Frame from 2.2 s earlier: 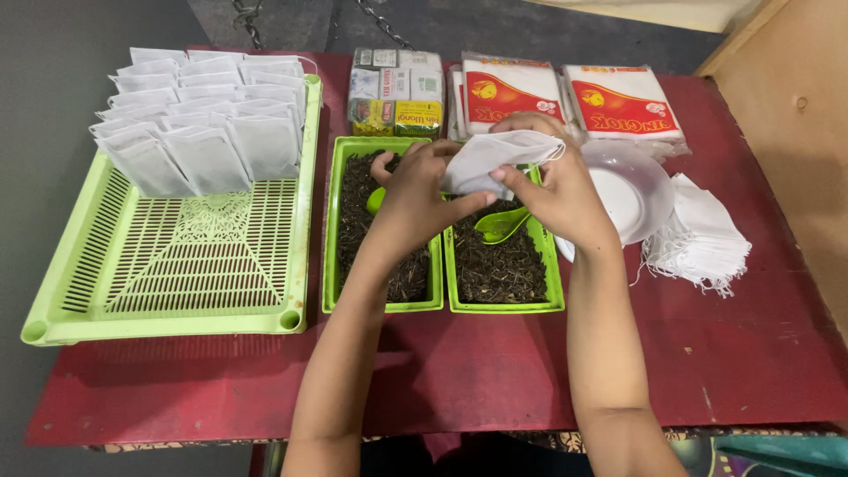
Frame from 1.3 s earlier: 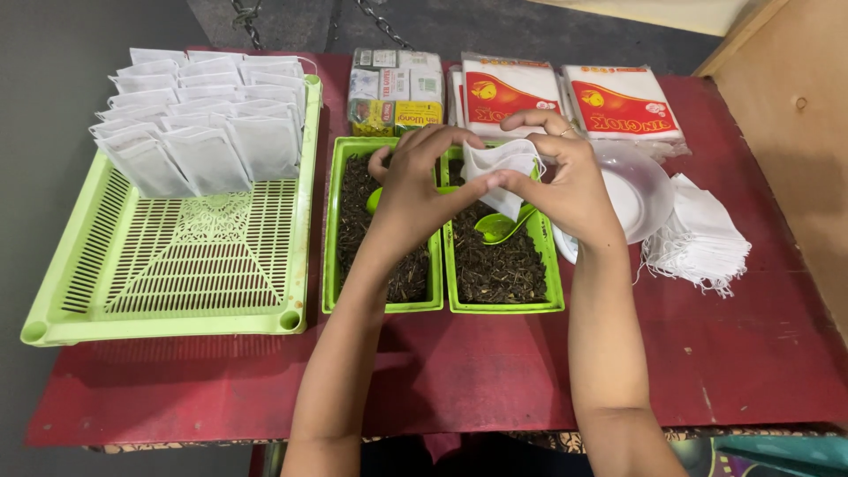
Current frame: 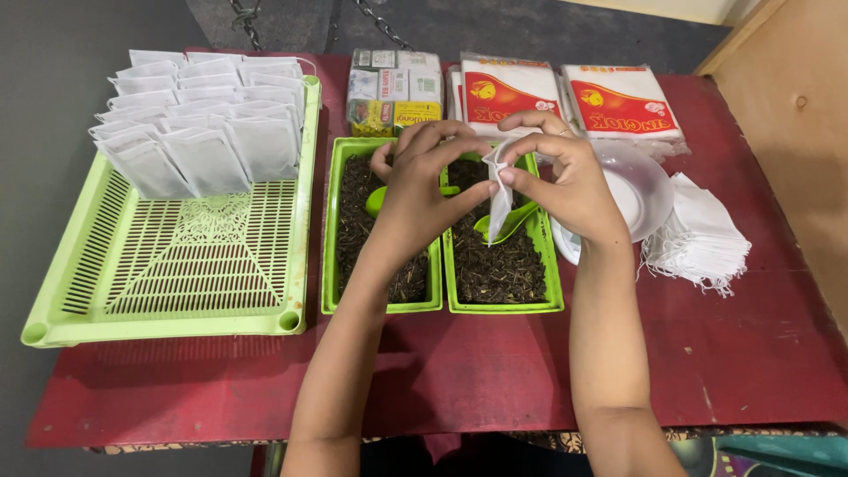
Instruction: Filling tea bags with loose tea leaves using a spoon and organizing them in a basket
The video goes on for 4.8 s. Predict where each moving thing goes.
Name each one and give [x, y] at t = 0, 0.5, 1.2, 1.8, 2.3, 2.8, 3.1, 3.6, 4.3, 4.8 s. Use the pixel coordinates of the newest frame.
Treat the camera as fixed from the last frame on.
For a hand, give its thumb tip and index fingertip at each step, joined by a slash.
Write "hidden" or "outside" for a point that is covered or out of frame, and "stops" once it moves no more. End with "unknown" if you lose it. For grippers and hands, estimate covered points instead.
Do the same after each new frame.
white drawstring tea bag: [500, 196] [489, 194] [478, 190] [484, 187] [487, 178] [474, 170] stops
left hand: [492, 191]/[488, 155] [479, 171]/[477, 166] [487, 189]/[480, 168] [477, 164]/[475, 155] [493, 213]/[477, 175] [450, 192]/[439, 166] [448, 194]/[440, 170] [448, 188]/[442, 170] [445, 194]/[440, 170] [447, 196]/[441, 172]
right hand: [498, 179]/[502, 167] [501, 170]/[509, 160] [497, 179]/[504, 167] [502, 172]/[511, 162] [511, 168]/[517, 159] [541, 175]/[538, 151] [549, 205]/[556, 191] [527, 182]/[528, 175] [524, 185]/[529, 177] [524, 191]/[532, 190]

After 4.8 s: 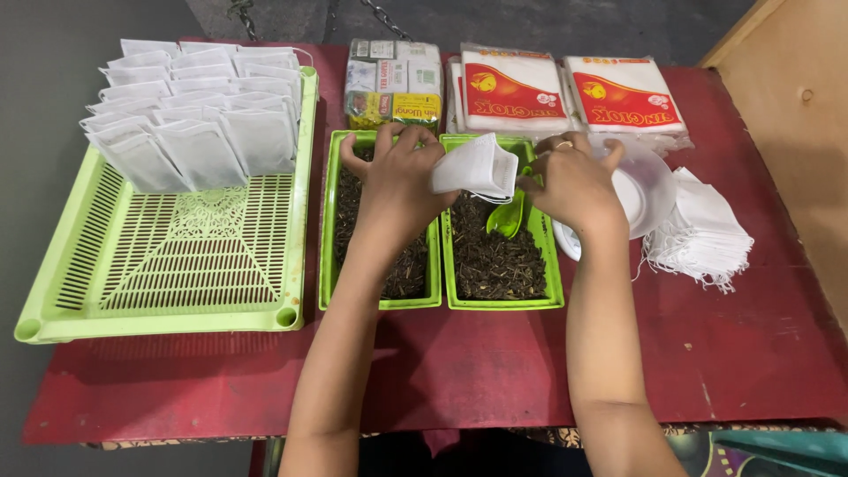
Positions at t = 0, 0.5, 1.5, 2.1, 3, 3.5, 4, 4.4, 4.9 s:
white drawstring tea bag: [477, 168] [477, 167] [476, 168] [463, 169] [465, 173] [456, 176] [471, 180] [476, 177] [471, 161]
green plastic spoon: [510, 212] [490, 212] [511, 198] [527, 186] [521, 194] [554, 161] [544, 152] [537, 139] [574, 108]
left hand: [447, 190]/[442, 166] [447, 186]/[441, 164] [449, 189]/[440, 165] [429, 185]/[423, 168] [430, 188]/[427, 169] [409, 191]/[411, 190] [460, 214]/[438, 199] [477, 215]/[447, 200] [470, 201]/[438, 196]
right hand: [526, 184]/[534, 184] [499, 185]/[507, 177] [540, 164]/[544, 175] [563, 151]/[562, 159] [545, 166]/[548, 169] [620, 127]/[613, 150] [597, 132]/[583, 136] [593, 143]/[580, 130] [642, 114]/[632, 107]

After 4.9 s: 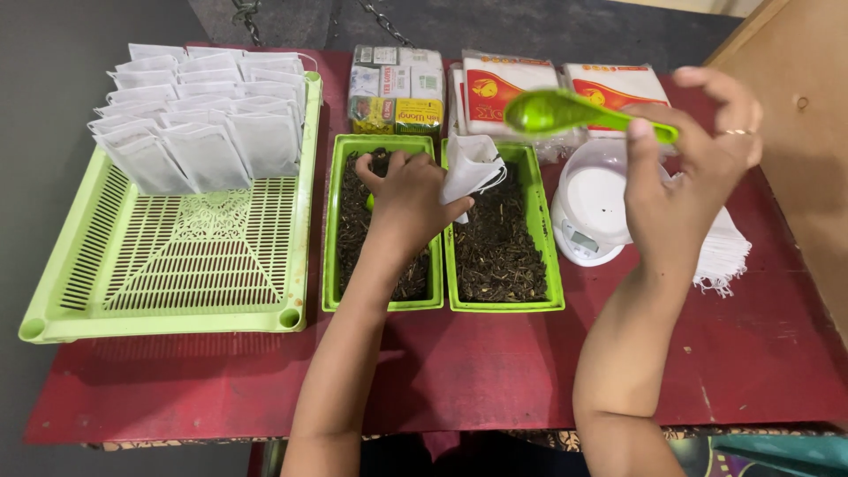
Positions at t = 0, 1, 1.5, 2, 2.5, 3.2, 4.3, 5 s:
white drawstring tea bag: [472, 166] [475, 162] [481, 164] [487, 180] [495, 157] [493, 143] [500, 128] [487, 131]
green plastic spoon: [572, 113] [500, 221] stops
left hand: [471, 205]/[439, 200] [472, 194]/[444, 181] [487, 200]/[453, 160] [477, 169]/[479, 165] [482, 208]/[459, 154] [480, 166]/[469, 159] [485, 193]/[475, 184] [487, 189]/[467, 170]
right hand: [638, 119]/[629, 113] [521, 172]/[523, 154] [511, 162]/[512, 156] [506, 169]/[504, 163] [527, 145]/[526, 138] [481, 189]/[484, 159] [492, 180]/[497, 158] [487, 195]/[489, 172]

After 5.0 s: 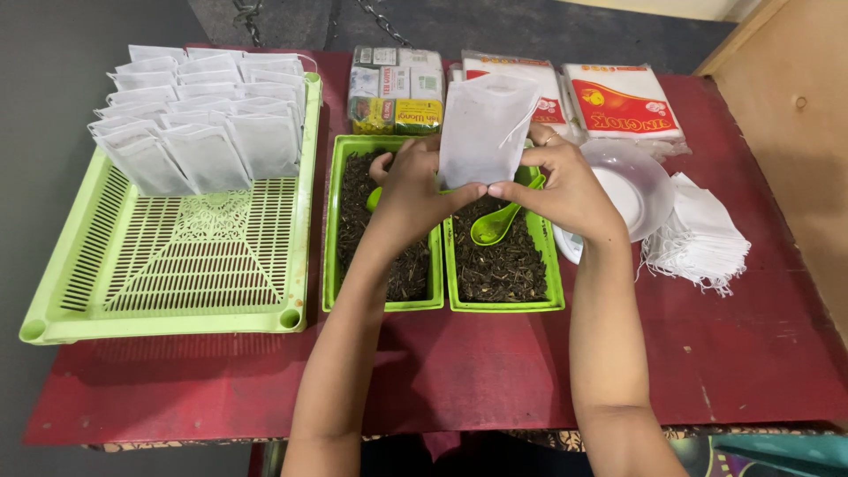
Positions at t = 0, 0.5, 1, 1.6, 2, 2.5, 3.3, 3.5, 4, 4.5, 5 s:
white drawstring tea bag: [486, 131] [493, 140] [508, 150] [509, 151] [510, 143] [517, 146] [491, 142] [490, 134] [480, 137] [489, 133] [490, 148]
left hand: [486, 189]/[466, 170] [471, 198]/[458, 190] [482, 198]/[471, 188] [479, 196]/[477, 186] [488, 177]/[481, 167] [500, 187]/[482, 159] [497, 187]/[479, 179] [499, 166]/[486, 167] [478, 164]/[469, 161] [486, 176]/[472, 167] [480, 177]/[469, 170]
right hand: [486, 196]/[488, 173] [487, 191]/[488, 167] [500, 174]/[490, 147] [497, 176]/[502, 144] [508, 164]/[506, 153] [500, 165]/[507, 126] [494, 161]/[495, 160] [495, 162]/[500, 159] [497, 162]/[501, 163] [501, 158]/[507, 159] [501, 166]/[504, 170]

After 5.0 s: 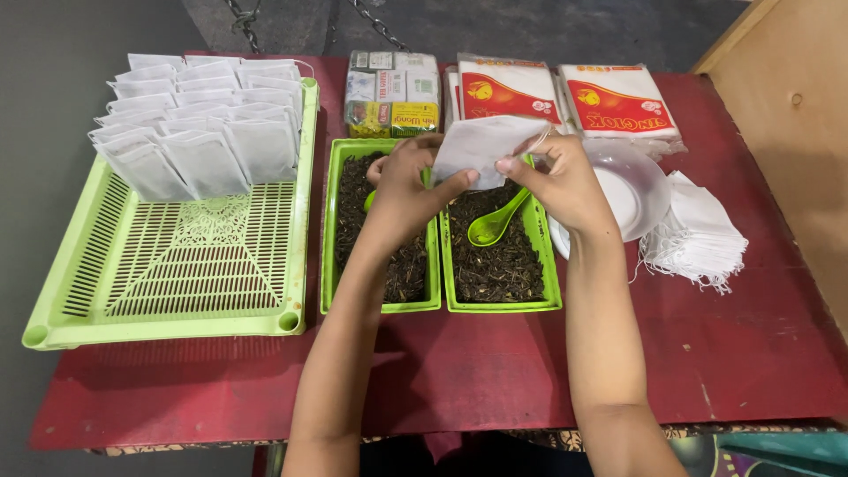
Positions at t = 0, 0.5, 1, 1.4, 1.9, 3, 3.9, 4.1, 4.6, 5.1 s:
white drawstring tea bag: [485, 150] [486, 146] [478, 162] [471, 159] [468, 157] [614, 139] [631, 157] [631, 157] [623, 152] [623, 152]
left hand: [475, 178]/[464, 171] [464, 165]/[454, 166] [450, 148]/[444, 149] [440, 147]/[435, 153] [440, 151]/[434, 152] [600, 125]/[597, 122] [619, 140]/[617, 139] [617, 142]/[614, 138] [593, 138]/[587, 131] [576, 139]/[573, 134]
right hand: [496, 167]/[500, 171] [511, 156]/[512, 154] [506, 158]/[510, 159] [502, 151]/[513, 151] [501, 151]/[510, 147] [657, 141]/[664, 138] [659, 160]/[663, 158] [659, 161]/[661, 157] [686, 163]/[686, 151] [702, 163]/[701, 153]

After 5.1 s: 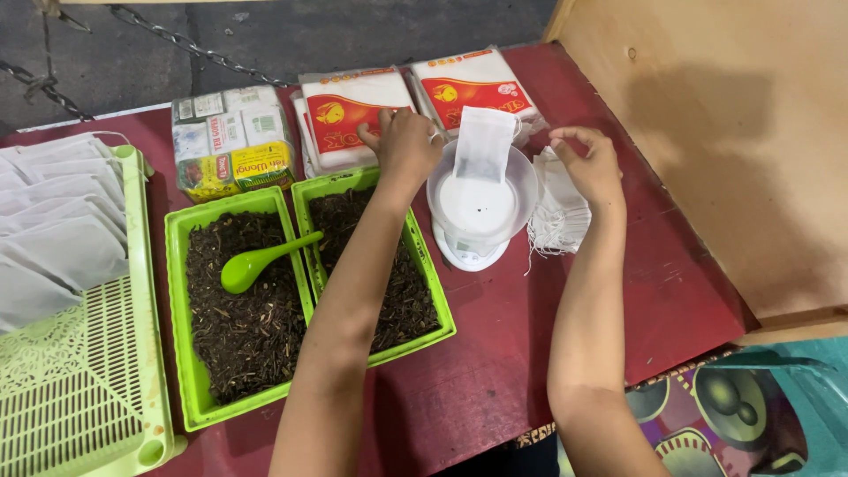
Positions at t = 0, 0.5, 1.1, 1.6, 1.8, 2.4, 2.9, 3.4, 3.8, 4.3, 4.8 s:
white drawstring tea bag: [484, 144] [484, 144] [485, 143] [489, 145] [491, 143] [394, 134] [177, 163] [54, 239] [61, 258] [83, 266] [80, 267]
left hand: [436, 142]/[432, 136] [447, 141]/[441, 131] [464, 140]/[461, 133] [464, 143]/[461, 138] [466, 142]/[463, 137] [360, 135]/[361, 133] [133, 177]/[133, 173] [3, 254]/[4, 248] [9, 282]/[11, 278] [20, 286]/[27, 281] [21, 277]/outside
right hand: [554, 142]/[551, 132] [535, 145]/[532, 133] [514, 151]/[515, 136] [516, 149]/[521, 144] [518, 148]/[524, 141] [420, 132]/[429, 131] [208, 156]/[215, 147] [83, 227]/[92, 226] [87, 249]/[98, 245] [106, 251]/[115, 250] [111, 236]/[117, 237]

